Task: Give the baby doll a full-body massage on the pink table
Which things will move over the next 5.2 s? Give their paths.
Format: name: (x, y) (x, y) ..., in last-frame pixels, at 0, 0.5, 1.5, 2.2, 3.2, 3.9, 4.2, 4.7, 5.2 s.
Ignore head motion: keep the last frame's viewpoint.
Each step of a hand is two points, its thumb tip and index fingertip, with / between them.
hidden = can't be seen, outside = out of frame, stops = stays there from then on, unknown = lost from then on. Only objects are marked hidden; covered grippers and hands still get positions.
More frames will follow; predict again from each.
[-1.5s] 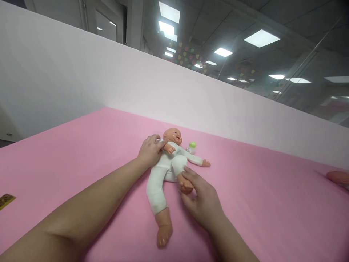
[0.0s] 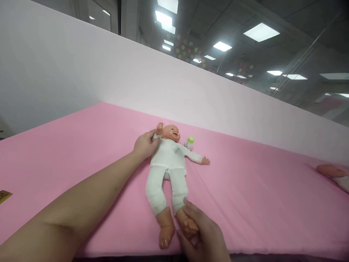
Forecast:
left hand: (158, 139)/(158, 136) (166, 148)/(172, 143) (148, 137)/(145, 134) (163, 146)/(170, 141) (149, 136)/(148, 134) (160, 144)/(166, 137) (164, 148)/(170, 142) (156, 141)/(159, 134) (149, 137)/(148, 136)
right hand: (186, 229)/(184, 208) (187, 187)/(189, 170) (191, 226)/(192, 209) (191, 183)/(194, 169) (193, 219)/(193, 204) (191, 194)/(193, 177) (182, 175)/(183, 162) (187, 189)/(189, 172) (187, 228)/(185, 205)

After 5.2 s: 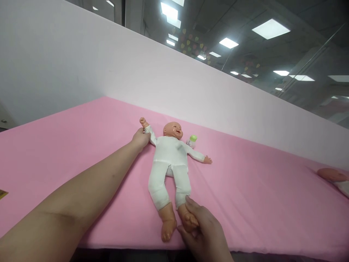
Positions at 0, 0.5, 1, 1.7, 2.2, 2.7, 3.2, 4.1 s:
left hand: (151, 134)/(150, 132) (161, 141)/(169, 135) (161, 141)/(168, 136) (150, 133)/(147, 131) (160, 137)/(163, 131) (165, 145)/(172, 141) (152, 133)/(149, 128) (143, 131)/(136, 126)
right hand: (186, 223)/(185, 202) (187, 186)/(189, 168) (182, 176)/(184, 160) (187, 220)/(187, 198) (190, 199)/(192, 181) (179, 173)/(180, 160) (192, 207)/(195, 187) (189, 229)/(187, 204)

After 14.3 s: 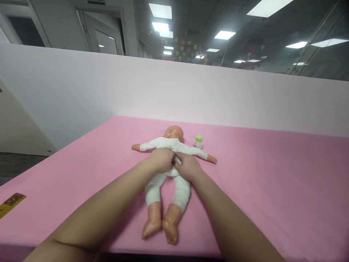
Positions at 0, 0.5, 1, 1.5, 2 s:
left hand: (175, 162)/(174, 159) (172, 165)/(177, 147) unknown
right hand: (176, 160)/(172, 154) (176, 164)/(178, 147) (177, 159)/(176, 158) (178, 160)/(178, 147) (177, 162)/(176, 146)

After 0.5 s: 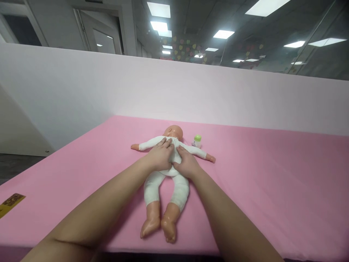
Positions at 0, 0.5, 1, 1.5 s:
right hand: (175, 163)/(177, 146) (176, 158)/(175, 157) (177, 160)/(177, 146) (176, 161)/(175, 145)

